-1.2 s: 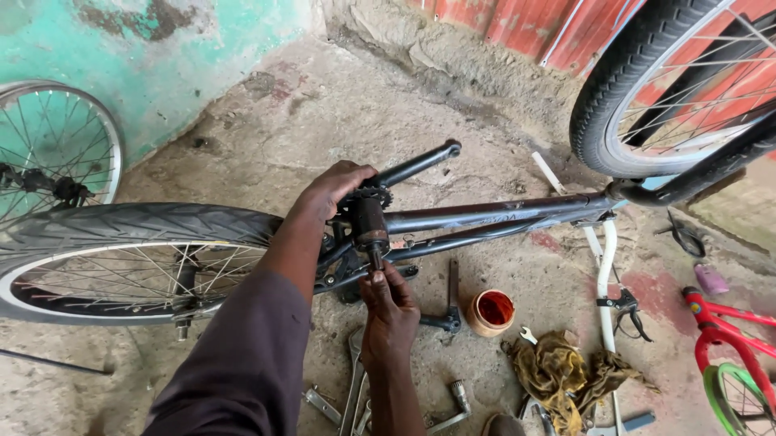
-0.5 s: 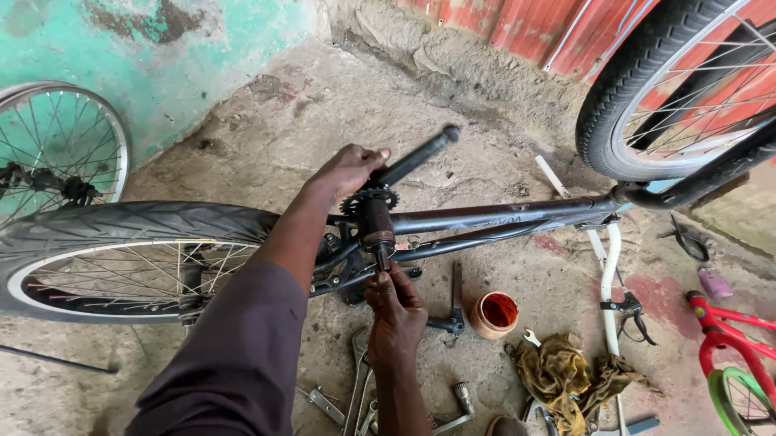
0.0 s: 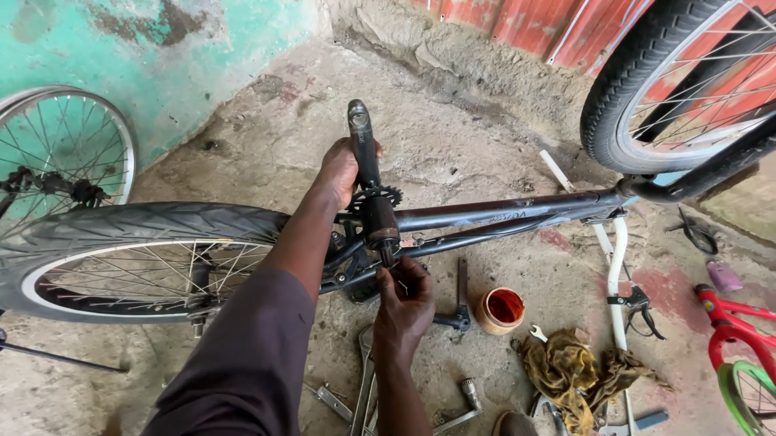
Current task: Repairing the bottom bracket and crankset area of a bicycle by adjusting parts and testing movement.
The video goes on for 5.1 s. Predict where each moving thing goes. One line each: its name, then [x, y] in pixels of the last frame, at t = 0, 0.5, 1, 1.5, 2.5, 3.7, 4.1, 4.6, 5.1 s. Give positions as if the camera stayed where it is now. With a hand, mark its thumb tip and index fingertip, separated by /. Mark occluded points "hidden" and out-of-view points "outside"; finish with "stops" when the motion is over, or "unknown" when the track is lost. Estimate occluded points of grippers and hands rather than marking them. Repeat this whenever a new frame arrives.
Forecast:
black crank arm with chainring and spindle: [364, 151] [363, 151] [364, 151] [364, 152] [364, 151] [365, 151] [365, 149] [353, 153] [327, 173]
left hand: [375, 142]/[375, 150] [372, 139]/[374, 152] [372, 140]/[376, 154] [368, 144]/[378, 156] [366, 141]/[378, 157] [369, 143]/[380, 156] [339, 106]/[370, 133] [330, 94]/[352, 127] [298, 68]/[319, 94]
right hand: [380, 273]/[398, 261] [377, 268]/[398, 263] [375, 262]/[396, 259] [373, 254]/[398, 255] [376, 250]/[396, 252] [383, 249]/[398, 251] [379, 260]/[393, 264] [382, 258]/[388, 261] [387, 256]/[384, 261]

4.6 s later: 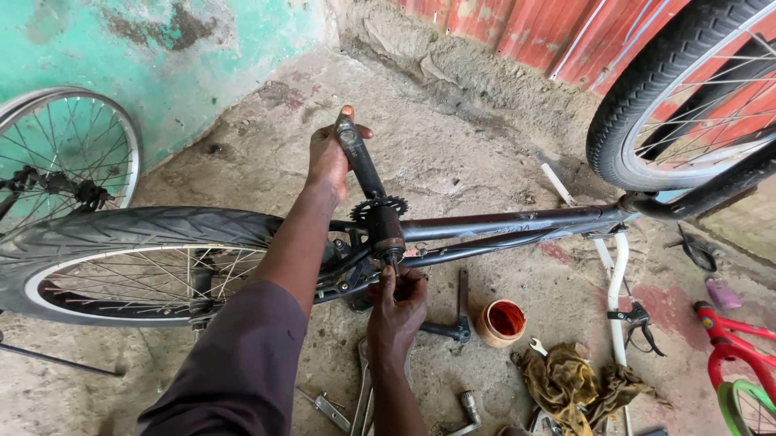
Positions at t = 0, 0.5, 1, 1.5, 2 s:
black crank arm with chainring and spindle: [361, 163] [336, 183] [327, 194] [339, 216] [366, 201]
left hand: [342, 105]/[362, 139] [312, 79]/[331, 105] [291, 54]/[308, 88] [313, 59]/[330, 91] [339, 100]/[364, 109]
right hand: [388, 270]/[393, 273] [393, 268]/[389, 273] [387, 270]/[381, 279] [385, 275]/[387, 271] [403, 268]/[415, 258]

